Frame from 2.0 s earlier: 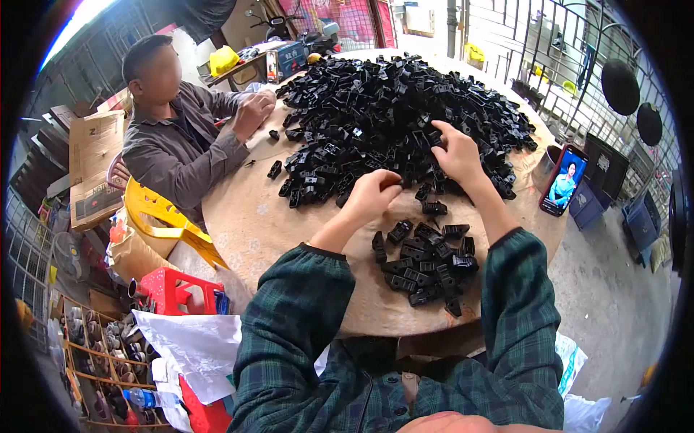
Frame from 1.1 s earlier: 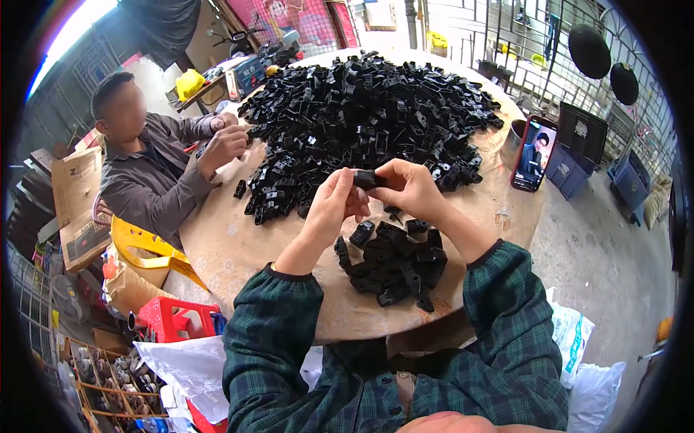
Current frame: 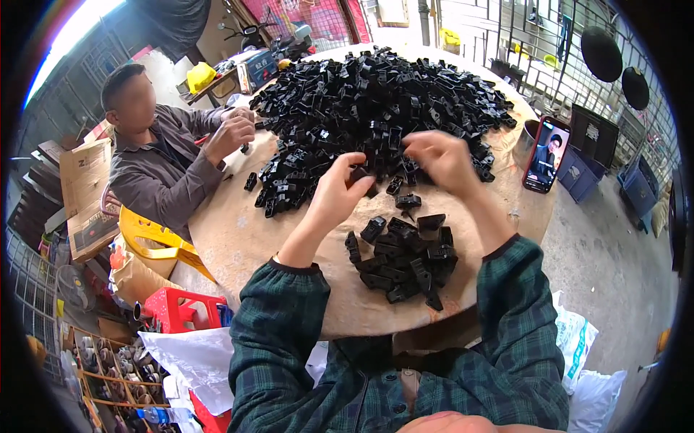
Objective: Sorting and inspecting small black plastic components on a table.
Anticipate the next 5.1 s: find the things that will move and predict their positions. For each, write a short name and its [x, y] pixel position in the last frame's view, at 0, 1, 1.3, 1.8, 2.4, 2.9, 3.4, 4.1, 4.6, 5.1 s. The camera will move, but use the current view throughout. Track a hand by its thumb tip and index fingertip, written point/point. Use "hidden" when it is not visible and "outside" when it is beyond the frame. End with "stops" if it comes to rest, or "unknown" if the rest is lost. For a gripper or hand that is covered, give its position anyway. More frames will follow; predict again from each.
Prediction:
black plastic component: [408, 201] [416, 202] [386, 164] [393, 170] [389, 167] [381, 173] hidden hidden hidden hidden
black plastic component: hidden [434, 146] [405, 162] [402, 164] hidden hidden hidden hidden hidden hidden
black plastic component: hidden hidden hidden hidden hidden hidden hidden [385, 170] [374, 162] [372, 161]
black plastic component: hidden hidden hidden hidden hidden hidden hidden [443, 124] [407, 134] [388, 156]
left hand: [371, 179]/[369, 166] [414, 207]/[414, 192] [399, 180]/[393, 157] [387, 180]/[388, 165] [390, 175]/[386, 156] [382, 172]/[383, 156] [414, 197]/[412, 186] [381, 173]/[385, 161] [364, 163]/[374, 151] [355, 159]/[369, 147]
right hand: [410, 151]/[407, 142] [433, 141]/[430, 129] [411, 169]/[400, 146] [411, 166]/[398, 157] [409, 172]/[400, 160] [394, 184]/[387, 166] [433, 124]/[434, 120] [442, 128]/[442, 111] [401, 143]/[402, 123] [390, 169]/[383, 146]

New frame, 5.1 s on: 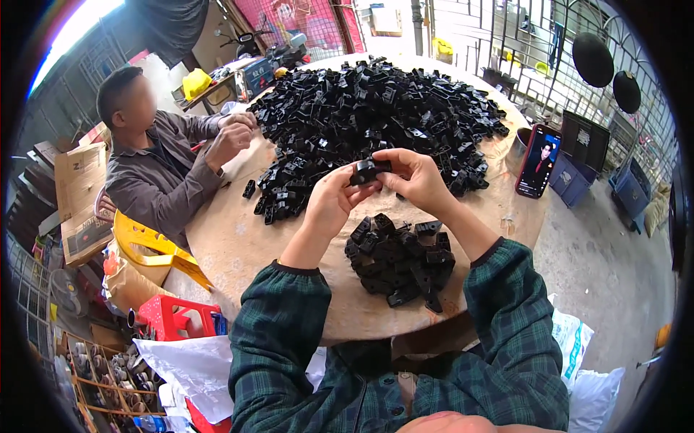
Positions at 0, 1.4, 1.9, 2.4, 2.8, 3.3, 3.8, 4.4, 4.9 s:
left hand: [348, 170]/[360, 159] [378, 226]/[377, 217] [377, 197]/[381, 178] [378, 188]/[371, 175] [381, 186]/[377, 173] [370, 186]/[381, 178] [371, 186]/[373, 175] [373, 189]/[371, 175] [367, 178]/[368, 159]
right hand: [381, 179]/[374, 157] [466, 192]/[469, 182] [382, 190]/[376, 172] [417, 132]/[412, 117] [386, 172]/[381, 147] [380, 186]/[385, 171] [385, 176]/[384, 160] [383, 187]/[382, 166] [382, 184]/[380, 166]

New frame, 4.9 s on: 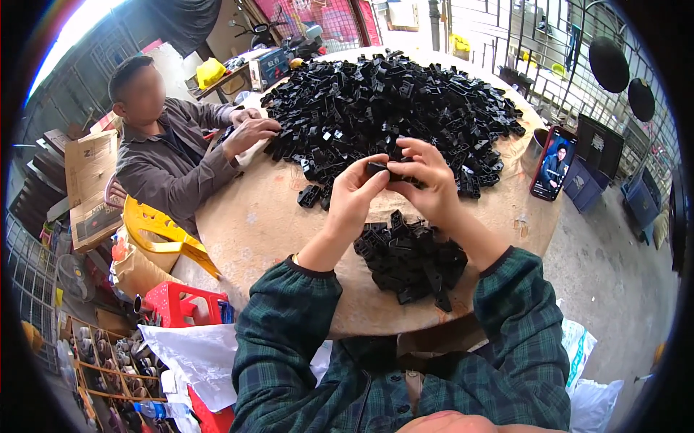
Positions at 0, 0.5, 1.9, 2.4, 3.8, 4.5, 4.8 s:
black plastic component: hidden hidden hidden hidden [402, 174] [396, 177] [382, 178]
left hand: [382, 172]/[383, 153] [414, 211]/[414, 186] [386, 185]/[382, 168] [385, 177]/[384, 159] [374, 166]/[379, 161] [395, 189]/[393, 169] [390, 182]/[389, 164]
right hand: [396, 178]/[395, 161] [434, 119]/[444, 106] [402, 185]/[394, 160] [394, 188]/[389, 167] [412, 173]/[400, 149] [413, 177]/[407, 165] [403, 184]/[394, 168]

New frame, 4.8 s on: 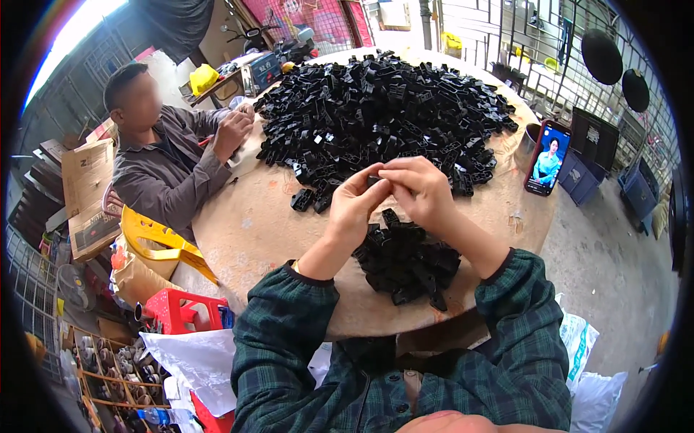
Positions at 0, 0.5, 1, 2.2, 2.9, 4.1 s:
left hand: [383, 182]/[382, 165] [383, 196]/[382, 180] [381, 192]/[397, 175] [378, 175]/[377, 162] [374, 176]/[374, 159] [390, 171]/[379, 165]
right hand: [396, 184]/[387, 168] [419, 135]/[412, 129] [448, 121]/[436, 114] [399, 178]/[394, 157] [393, 178]/[390, 161] [416, 120]/[422, 106]

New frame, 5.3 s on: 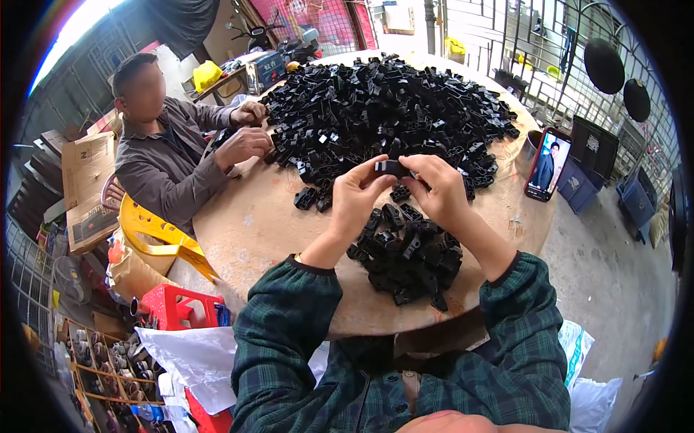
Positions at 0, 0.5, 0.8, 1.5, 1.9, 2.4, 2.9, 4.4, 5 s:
black plastic component: hidden hidden hidden [404, 191] [404, 188] [391, 164] [390, 165] hidden hidden
black plastic component: hidden hidden hidden hidden hidden hidden hidden [392, 190] [396, 167]
left hand: [392, 180]/[388, 159] [388, 176]/[387, 153] [387, 178]/[388, 159] [403, 202]/[406, 188] [399, 194]/[402, 179] [384, 174]/[384, 161] [390, 177]/[388, 163] [385, 195]/[392, 183] [388, 173]/[396, 165]
right hand: [408, 178]/[404, 159] [399, 183]/[398, 157] [397, 185]/[394, 162] [420, 119]/[415, 109] [424, 121]/[421, 116] [405, 155]/[399, 153] [408, 161]/[402, 156] [448, 112]/[453, 111] [404, 172]/[400, 148]

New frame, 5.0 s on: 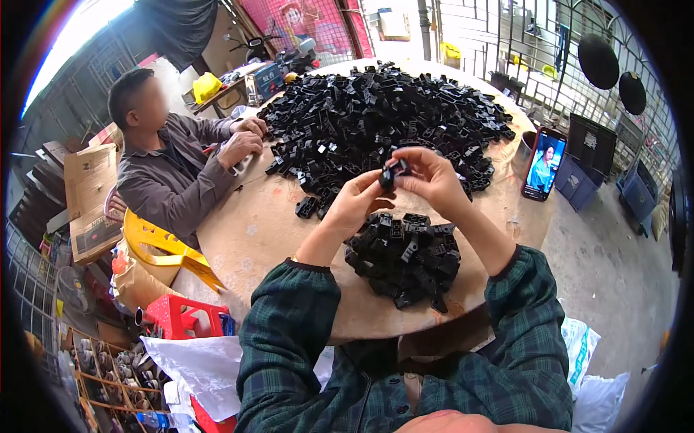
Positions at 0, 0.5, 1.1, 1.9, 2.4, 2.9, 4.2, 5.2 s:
black plastic component: [390, 175] [386, 174] [376, 182] hidden hidden hidden hidden hidden
black plastic component: hidden hidden hidden hidden [419, 181] [421, 164] [390, 176] hidden
left hand: [383, 181]/[391, 173] [377, 186]/[377, 172] [382, 185]/[379, 168] [392, 209]/[392, 192] [405, 185]/[411, 180] [382, 180]/[385, 167] [386, 188]/[379, 167] [412, 233]/[414, 223]
right hand: [398, 180]/[394, 156] [394, 185]/[392, 166] [390, 194]/[387, 173] [425, 163]/[419, 150] [430, 182]/[424, 176] [426, 171]/[418, 155] [401, 187]/[396, 169] [431, 159]/[430, 144]

